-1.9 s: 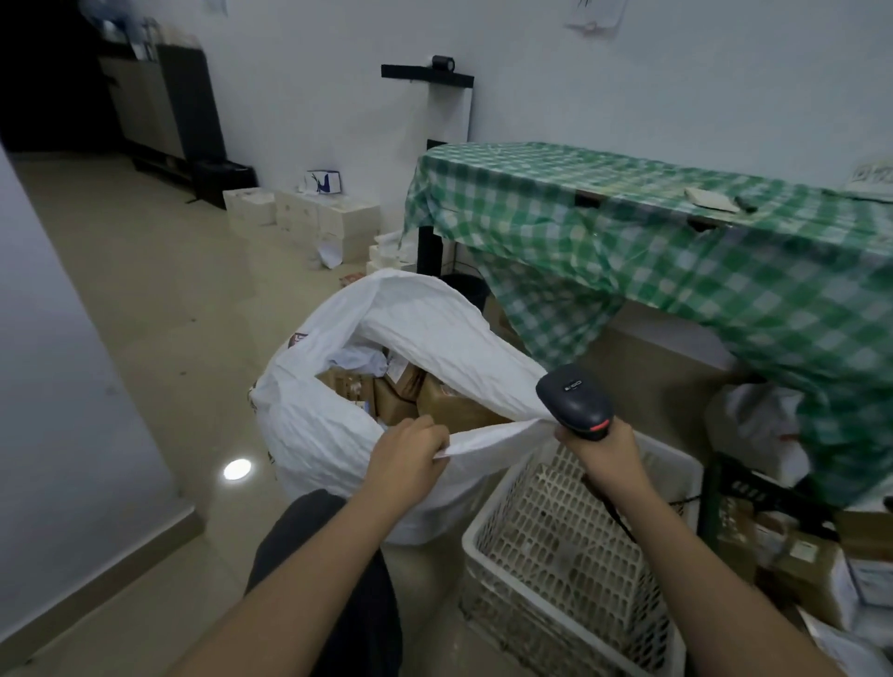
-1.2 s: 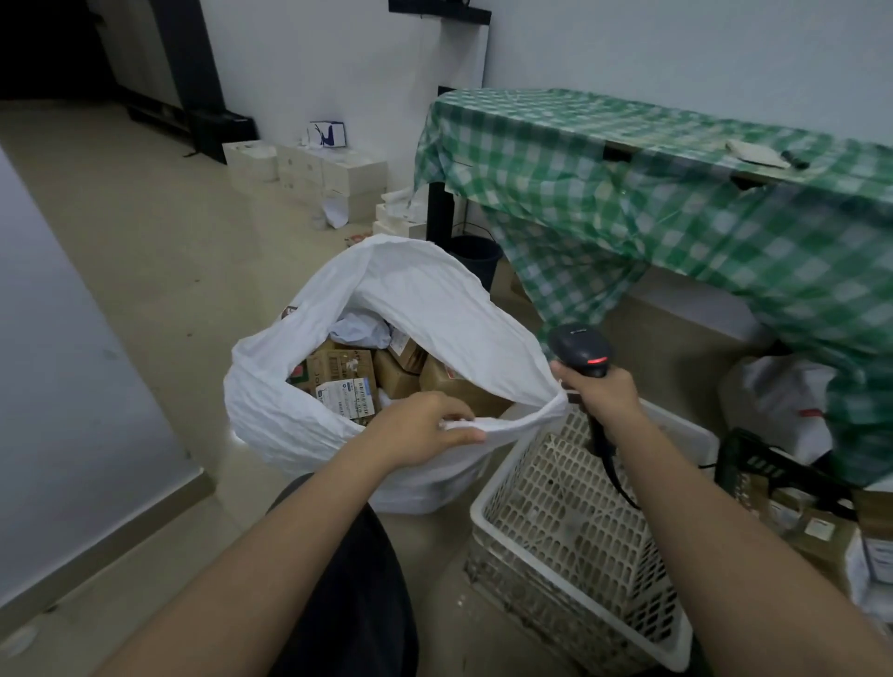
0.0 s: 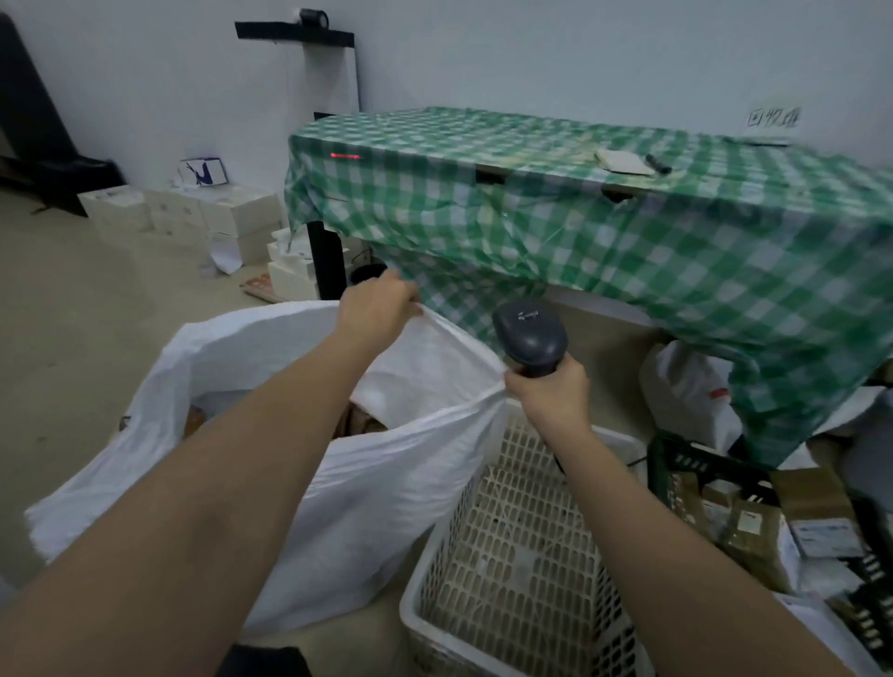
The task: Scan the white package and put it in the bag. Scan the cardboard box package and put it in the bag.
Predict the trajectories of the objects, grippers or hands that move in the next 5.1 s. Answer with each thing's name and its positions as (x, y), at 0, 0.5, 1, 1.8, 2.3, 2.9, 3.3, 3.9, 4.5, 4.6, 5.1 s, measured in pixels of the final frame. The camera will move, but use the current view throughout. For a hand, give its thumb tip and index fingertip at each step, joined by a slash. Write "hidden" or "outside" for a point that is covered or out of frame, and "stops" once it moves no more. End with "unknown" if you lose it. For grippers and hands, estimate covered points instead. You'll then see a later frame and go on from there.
large white woven sack: (300, 454) (353, 443) (305, 471) (290, 458) stops
black handheld barcode scanner: (530, 336) (558, 317) (568, 393) (832, 657) (796, 634) (847, 627) (866, 585) (734, 586) (728, 588) (729, 591) (734, 586)
cardboard box with red-printed tape and white label: hidden hidden hidden outside outside outside (765, 651) (654, 604) (642, 545) (640, 539) (642, 533)
left hand: (417, 299)/(410, 298) (392, 301)/(401, 255) (403, 346)/(402, 314) (727, 614)/(714, 592) (698, 651)/(693, 658) outside/(717, 631) (775, 621)/(732, 551) (614, 595)/(573, 560) (603, 531)/(579, 493) (603, 526)/(576, 488) (598, 516)/(569, 478)
right hand: (507, 377)/(519, 366) (534, 357)/(546, 346) (561, 436)/(576, 443) outside/(846, 671) (811, 659)/(816, 652) (859, 656)/(879, 670) (853, 617)/(862, 621) (721, 618)/(731, 607) (741, 625)/(766, 626) (745, 628)/(764, 625) (750, 626)/(786, 641)

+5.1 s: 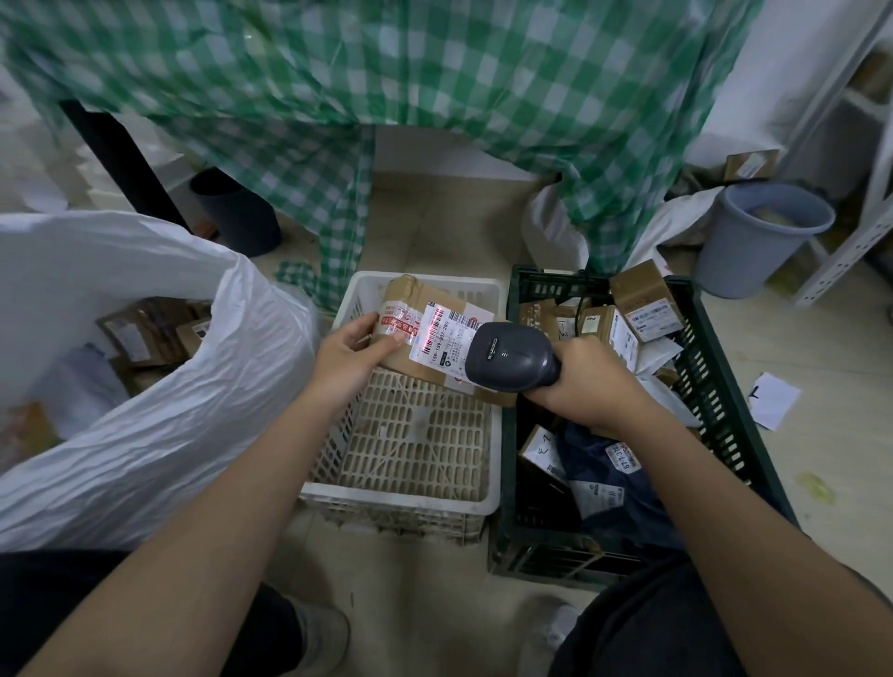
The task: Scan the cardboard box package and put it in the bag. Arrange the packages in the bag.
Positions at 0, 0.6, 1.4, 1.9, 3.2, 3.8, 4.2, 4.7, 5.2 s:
large white woven sack: (139, 384) (139, 384) (219, 382) (197, 378) (193, 410) stops
black handheld barcode scanner: (511, 357) (535, 331) (172, 225) (184, 183) (378, 310) (580, 436) (591, 466) hidden hidden
cardboard box with red-printed tape and white label: (444, 341) (412, 353) outside (79, 373) (37, 464) stops
left hand: (401, 335)/(381, 312) (347, 353)/(323, 308) outside (0, 388)/outside (223, 349)/(230, 354) (495, 399)/(498, 398) (514, 402)/(521, 402) (336, 396)/(348, 392) outside
right hand: (527, 386)/(549, 387) (518, 373)/(529, 359) (162, 283)/(201, 252) (182, 230)/(205, 218) (395, 330)/(402, 313) (595, 461)/(595, 432) (608, 480)/(606, 466) (370, 385)/(375, 359) outside

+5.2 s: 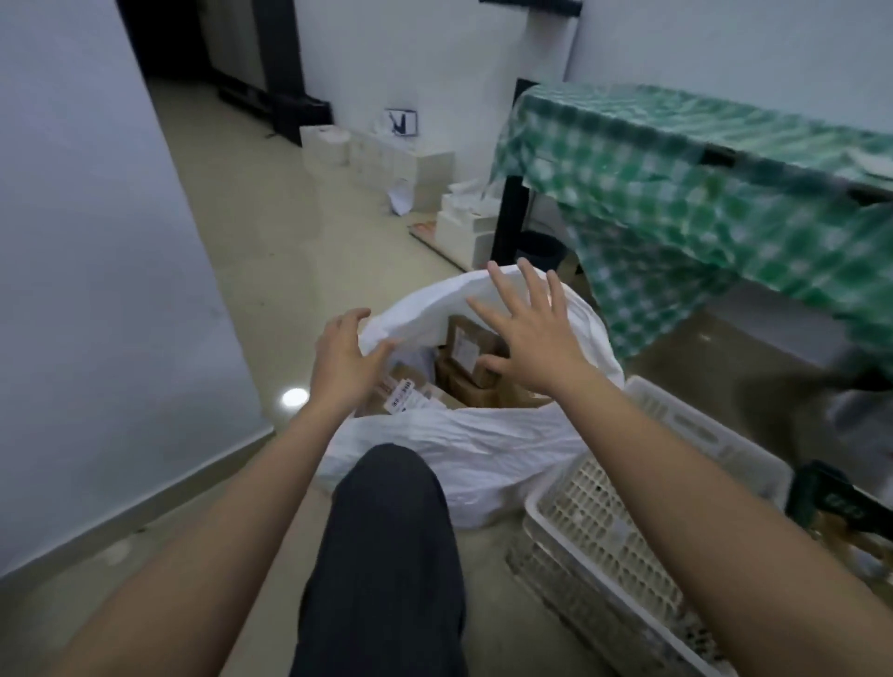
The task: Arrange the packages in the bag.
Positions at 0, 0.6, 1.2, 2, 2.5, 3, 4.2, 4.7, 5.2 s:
large white woven sack: (467, 398) (470, 369) (518, 285) (468, 340) (465, 358) (467, 235) (462, 379) (541, 387) (559, 420)
left hand: (391, 338)/(369, 313) (436, 292)/(422, 286) (484, 124)/(477, 144) (453, 194)/(453, 191) (458, 235)/(441, 228) (416, 66)/(416, 77) (433, 236)/(429, 236) (494, 254)/(489, 253) (502, 288)/(489, 264)
right hand: (476, 350)/(470, 287) (488, 205)/(490, 216) (600, 134)/(599, 138) (574, 245)/(580, 253) (562, 278)/(584, 276) (583, 81)/(571, 71) (679, 354)/(667, 356) (685, 316)/(699, 278) (824, 354)/(881, 300)

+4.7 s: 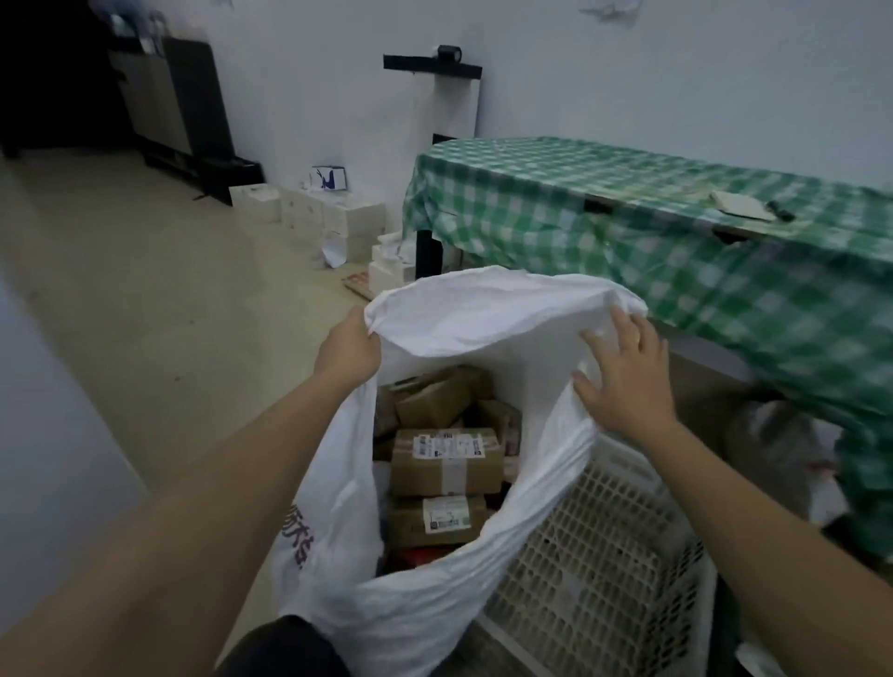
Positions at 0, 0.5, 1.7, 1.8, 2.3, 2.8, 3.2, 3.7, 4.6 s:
large white woven sack: (446, 461) (463, 483) (442, 511) (448, 513) (425, 441) (377, 365) (370, 424) (368, 426) (390, 404)
left hand: (370, 328)/(369, 325) (375, 367)/(363, 340) outside (394, 648)/(388, 642) (298, 515)/(286, 521) (213, 136)/(223, 138) (231, 379)/(256, 379) (288, 463)/(287, 417) (369, 420)/(402, 420)
right hand: (574, 374)/(584, 332) (701, 411)/(742, 351) (548, 556)/(565, 505) (490, 647)/(494, 552) (490, 447)/(464, 441) (457, 175)/(441, 163) (384, 454)/(426, 438) (433, 386)/(504, 368) (582, 348)/(592, 316)

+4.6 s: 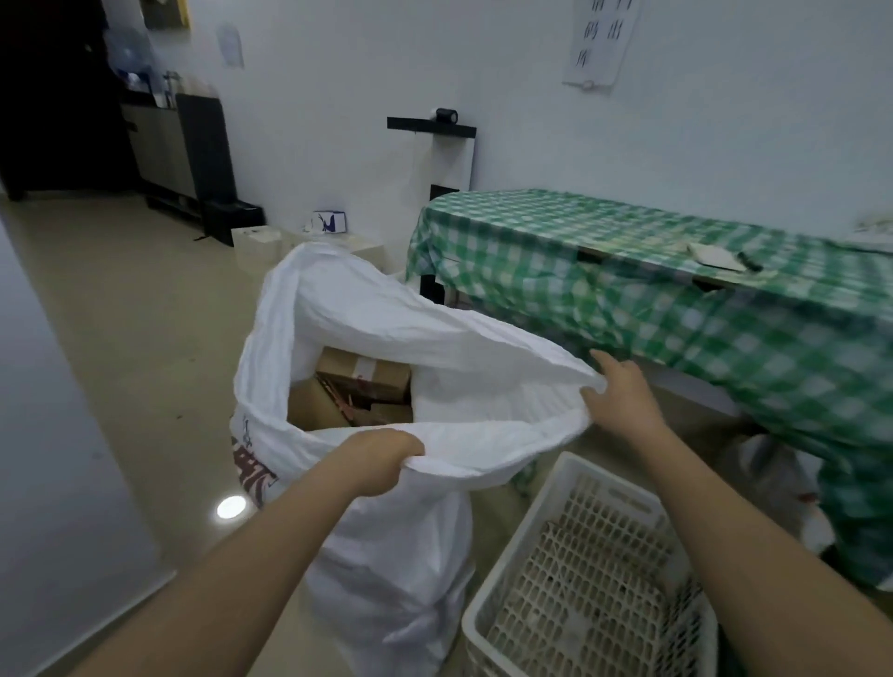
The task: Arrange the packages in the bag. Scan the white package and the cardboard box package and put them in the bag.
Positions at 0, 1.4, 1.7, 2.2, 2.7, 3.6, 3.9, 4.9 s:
large white woven sack: (398, 440) (379, 497) (375, 496) (398, 449) (405, 499) (534, 588) stops
left hand: (393, 453)/(422, 454) (435, 565)/(418, 521) (426, 506)/(420, 482) (450, 433)/(443, 389) (533, 462)/(529, 439) (854, 670)/(847, 654) (795, 597)/(800, 594) outside
right hand: (584, 386)/(591, 357) (497, 505)/(510, 491) (477, 554)/(492, 483) (602, 357)/(597, 373) (619, 463)/(632, 411) outside (839, 604)/(848, 595) outside

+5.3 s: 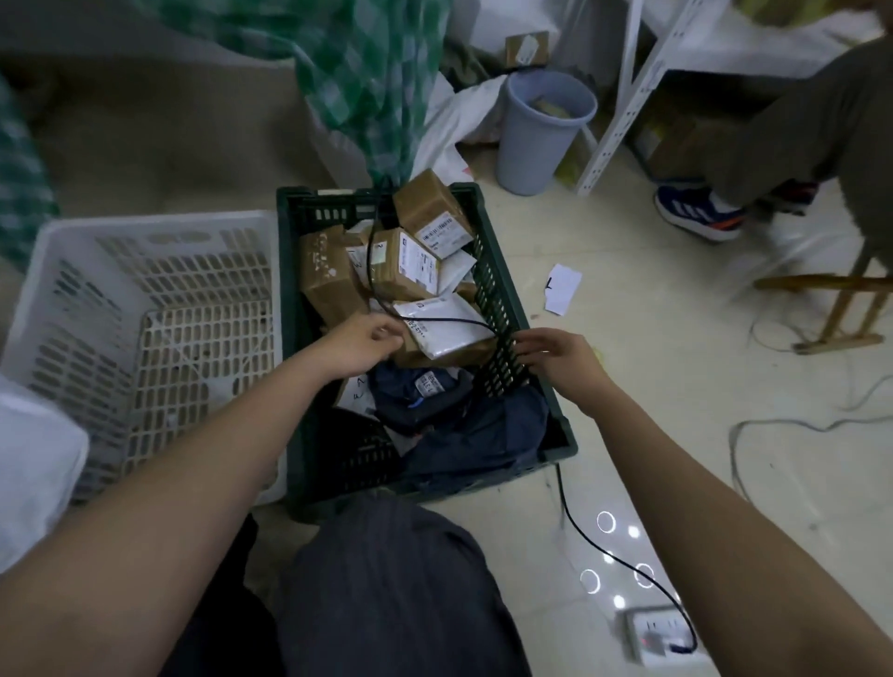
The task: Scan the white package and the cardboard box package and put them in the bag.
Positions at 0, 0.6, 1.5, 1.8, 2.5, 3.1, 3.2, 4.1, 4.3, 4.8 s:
black handheld barcode scanner: (421, 406) (407, 412) (490, 261) (477, 260) (450, 238) (280, 166) (269, 174) (169, 190) (110, 275) (91, 289)
white bubble mailer package: (444, 324) (444, 324) (444, 324) (443, 321) (362, 327) (159, 220) (147, 235) outside outside outside
left hand: (404, 337)/(407, 333) (374, 369)/(379, 365) (421, 342)/(411, 342) (438, 343)/(403, 315) (333, 331)/(312, 314) (166, 321)/(136, 275) (124, 300)/(26, 237) outside outside outside
right hand: (544, 363)/(517, 344) (435, 405)/(417, 393) (476, 292)/(482, 286) (467, 286)/(474, 290) (436, 284)/(445, 274) (201, 236)/(245, 224) (195, 250)/(233, 232) (148, 239)/(169, 243) (127, 329)/(147, 324) (125, 341)/(154, 347)

